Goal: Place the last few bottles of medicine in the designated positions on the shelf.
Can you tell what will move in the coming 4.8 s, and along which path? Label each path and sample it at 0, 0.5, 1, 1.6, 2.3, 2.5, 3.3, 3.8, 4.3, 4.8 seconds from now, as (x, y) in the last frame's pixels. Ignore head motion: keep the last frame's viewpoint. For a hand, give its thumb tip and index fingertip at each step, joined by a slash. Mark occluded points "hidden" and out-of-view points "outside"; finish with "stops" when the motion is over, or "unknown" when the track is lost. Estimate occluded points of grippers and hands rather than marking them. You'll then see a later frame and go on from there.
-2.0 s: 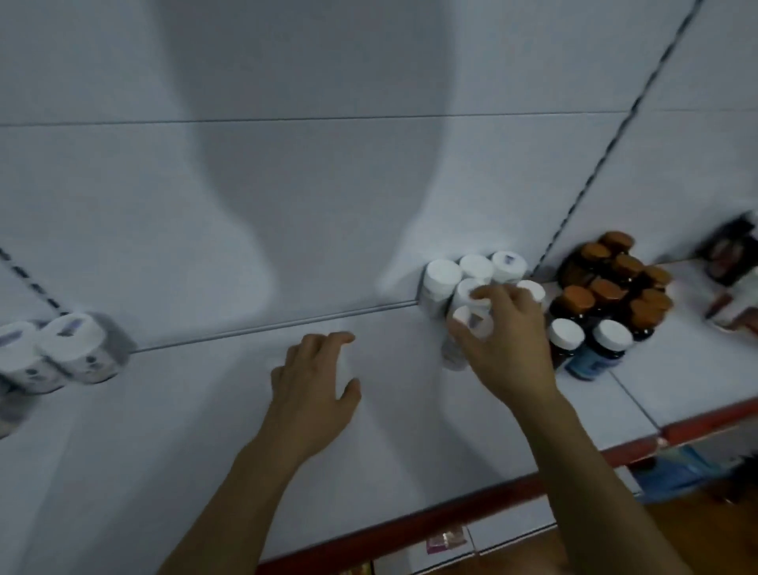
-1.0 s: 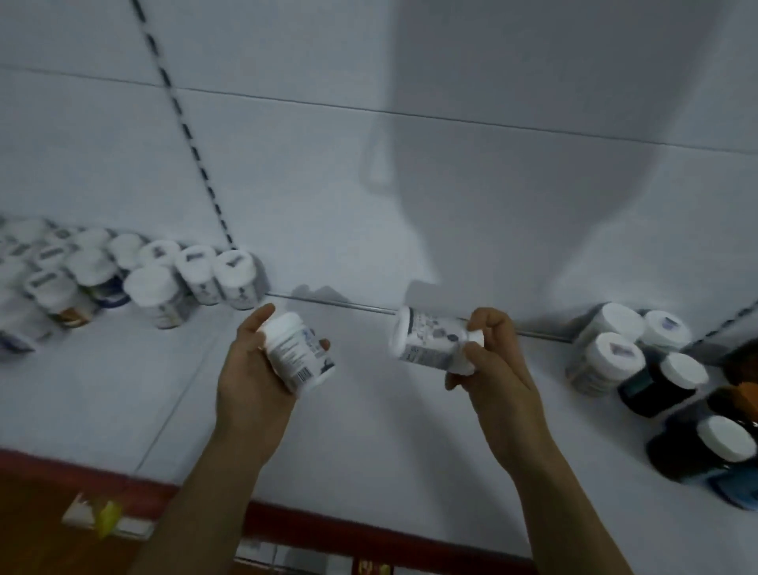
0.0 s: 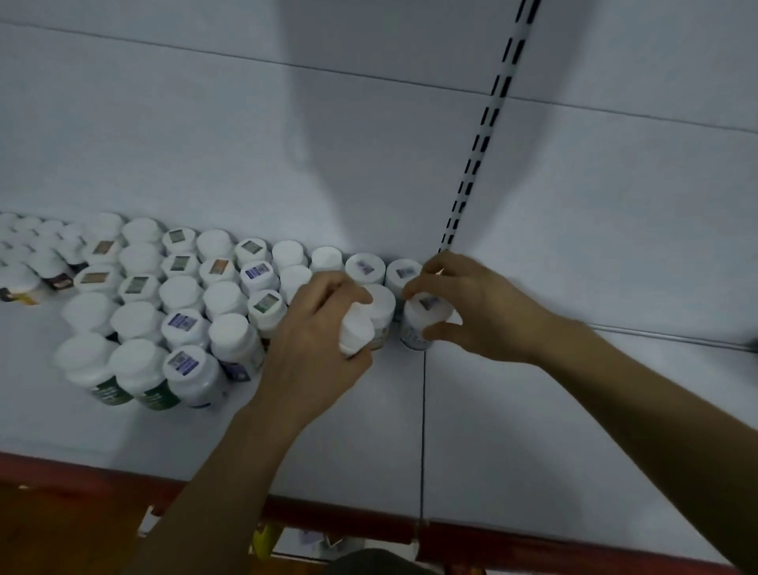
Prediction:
white medicine bottle: (354, 330) (365, 352) (411, 371) (473, 351) (498, 307) (487, 304) stops
white medicine bottle: outside outside outside outside outside outside outside outside outside (660, 356)
left hand: (361, 345)/(365, 303) (375, 370)/(386, 311) (447, 431)/(402, 314) (461, 399)/(444, 344) (422, 344)/(429, 311) (419, 345)/(429, 312) (416, 346)/(424, 321) (693, 355)/(714, 333) outside (715, 348)/(680, 320)
right hand: (425, 331)/(405, 290) (417, 340)/(417, 284) (437, 344)/(451, 322) (508, 325)/(503, 321) (512, 320)/(486, 283) (501, 319)/(487, 287) (490, 317)/(513, 283) outside outside outside

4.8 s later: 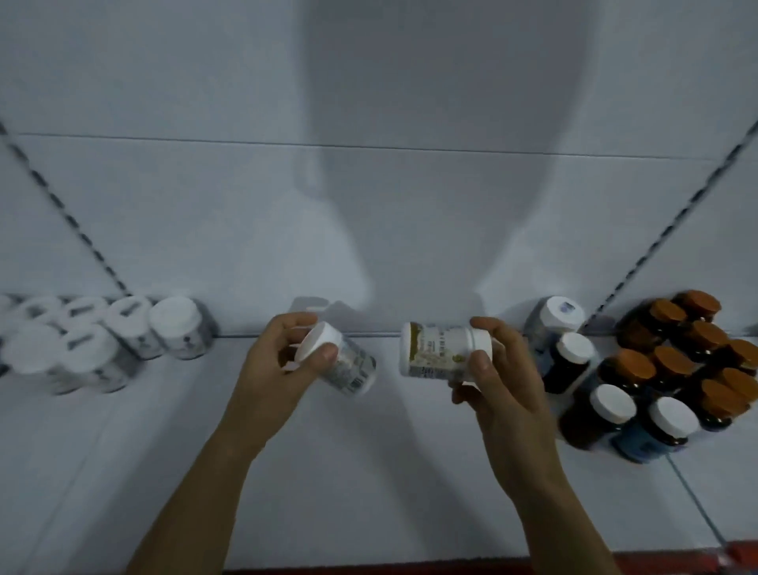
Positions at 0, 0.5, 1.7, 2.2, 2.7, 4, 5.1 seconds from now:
white bottle with gold label: (444, 351) (152, 377) (138, 356) stops
white medicine bottle: (339, 358) (64, 441) (10, 456) (92, 431) (137, 376) (220, 322) (220, 322)
white medicine bottle: (552, 322) (552, 322) (552, 322) (552, 322) (552, 322) (552, 322) (392, 366)
left hand: (335, 345)/(321, 322) (43, 438)/(25, 410) (34, 481)/(5, 419) (65, 474)/(52, 414) (20, 420)/(72, 394) (129, 388)/(154, 370) (369, 373)/(379, 354)
right hand: (478, 354)/(469, 328) (180, 382)/(173, 331) outside/(13, 390) (88, 414)/(98, 381) (118, 371)/(127, 331) (333, 396)/(338, 371) (413, 346)/(400, 321)

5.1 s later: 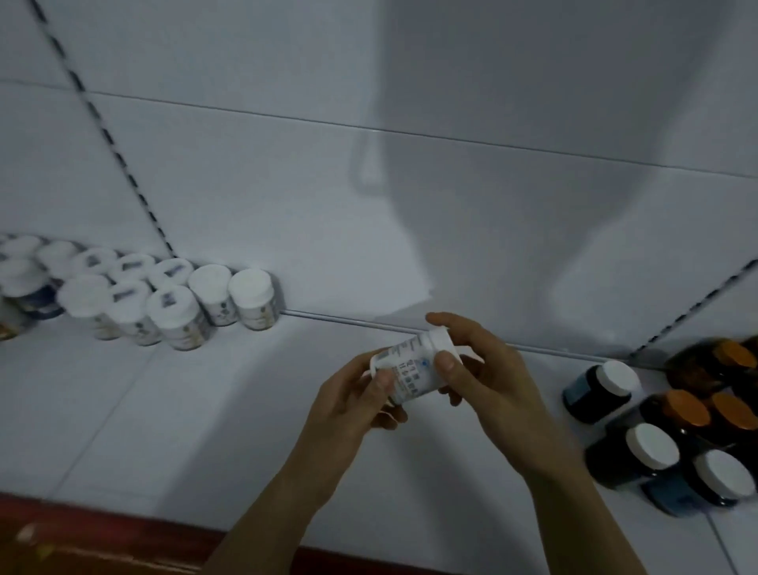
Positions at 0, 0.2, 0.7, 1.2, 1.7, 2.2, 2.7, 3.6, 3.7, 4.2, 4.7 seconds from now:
white medicine bottle: (415, 364) (344, 343) (215, 325) (210, 321) (219, 322) stops
dark bottle with blue label and white cap: (630, 455) (630, 455) (630, 455) (630, 455) (630, 455) (630, 455) (631, 457) (491, 373) (465, 373) (332, 324) (287, 307)
dark bottle with blue label and white cap: (599, 391) (599, 391) (599, 391) (599, 391) (599, 391) (599, 391) (599, 391) (418, 385) (392, 386) (262, 379) (237, 378)
left hand: (389, 368)/(402, 350) (233, 356)/(239, 324) (128, 355)/(149, 307) (99, 353)/(99, 294) (104, 335)/(77, 289) (285, 422)/(295, 388) (556, 416)/(564, 355) (470, 395)/(432, 359) (441, 393)/(406, 359) (284, 361)/(282, 358) (260, 392)/(234, 362)
right hand: (439, 348)/(430, 320) (365, 324)/(355, 304) (189, 330)/(209, 292) (184, 341)/(224, 289) (195, 342)/(246, 284) (380, 412)/(396, 383) (632, 444)/(643, 409) (532, 360)/(525, 368) (498, 357)/(496, 362) (352, 305)/(346, 280) (297, 297)/(292, 285)

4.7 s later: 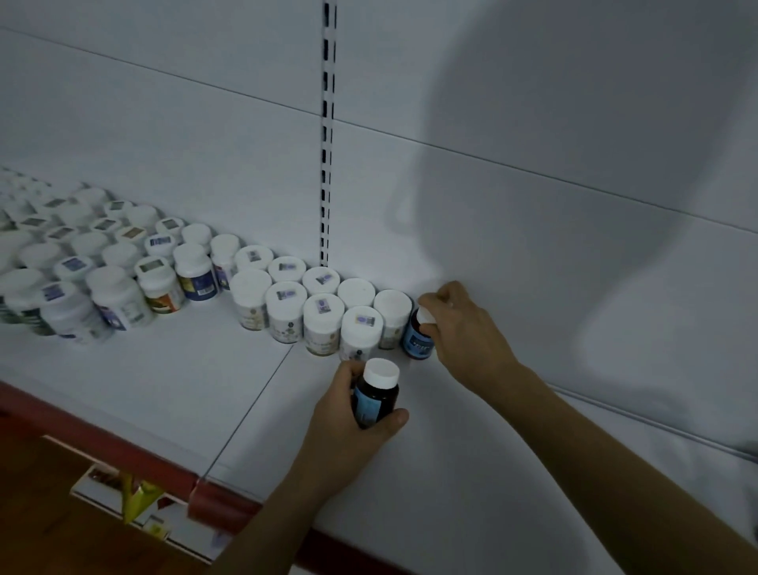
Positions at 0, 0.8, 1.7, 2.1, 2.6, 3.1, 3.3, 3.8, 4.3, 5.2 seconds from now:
dark bottle with blue label and white cap: (374, 394) (399, 394) (453, 344) stops
dark bottle with blue label and white cap: outside outside outside outside outside outside outside (671, 475) (436, 358) (430, 357)
purple bottle with orange cap: outside outside outside outside outside outside outside (515, 467) (352, 416) (477, 437)
left hand: (402, 414)/(379, 378) (408, 426)/(395, 377) (414, 447)/(408, 403) (417, 449)/(408, 409) (740, 536)/(732, 474) outside outside (541, 478)/(526, 426) (356, 422)/(366, 382) (501, 453)/(494, 409)
right hand: (435, 325)/(430, 313) (431, 388)/(421, 355) (468, 340)/(464, 323) (481, 358)/(490, 322) outside outside outside (753, 472)/(711, 449) (449, 357)/(430, 329) (571, 445)/(585, 424)

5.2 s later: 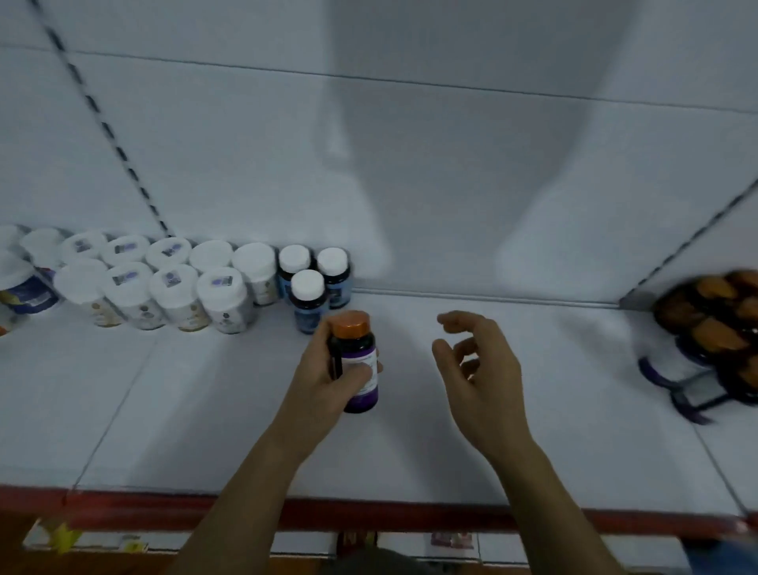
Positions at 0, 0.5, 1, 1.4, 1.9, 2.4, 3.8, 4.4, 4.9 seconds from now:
purple bottle with orange cap: (354, 360) (624, 356) (658, 369) stops
brown bottle with orange cap: outside outside outside outside outside (609, 294) (392, 322) (381, 295) (375, 280)
brown bottle with orange cap: (704, 302) (704, 302) (704, 302) (701, 307) (729, 261) (433, 346) (313, 349) (322, 351) (328, 354)
left hand: (370, 368)/(365, 330) (655, 377)/(643, 336) outside (718, 290)/outside (747, 241)/(756, 220) (430, 299)/(447, 300) (332, 366)/(308, 306) (340, 372)/(321, 328) (340, 373)/(324, 329)
right hand: (436, 342)/(440, 319) outside outside outside outside (642, 332)/(646, 311) (419, 307)/(404, 288) (405, 287)/(386, 262) (391, 279)/(370, 255)

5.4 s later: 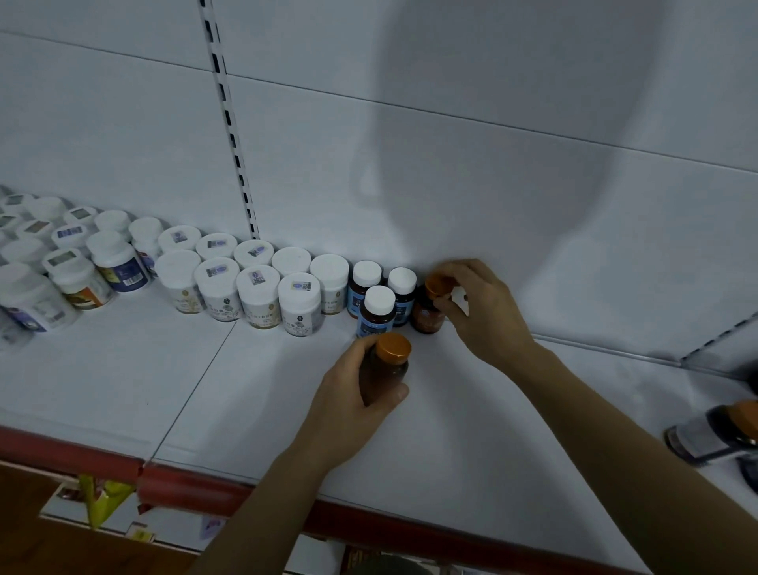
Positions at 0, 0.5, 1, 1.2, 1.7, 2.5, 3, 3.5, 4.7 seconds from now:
brown bottle with orange cap: (384, 369) (440, 364) (473, 320) (472, 314) (469, 315) stops
brown bottle with orange cap: outside outside outside outside outside outside outside outside (522, 337)
purple bottle with orange cap: outside outside outside outside outside outside outside outside (407, 358)
left hand: (405, 387)/(394, 340) (459, 405)/(429, 327) (434, 405)/(435, 378) (433, 405)/(435, 378) (430, 405)/(434, 381) (654, 379)/(671, 364) outside outside (424, 359)/(421, 317)
right hand: (443, 299)/(438, 275) (466, 337)/(456, 323) (468, 310)/(472, 287) (456, 311)/(490, 292) (485, 310)/(462, 286) outside outside outside (542, 334)/(548, 321)

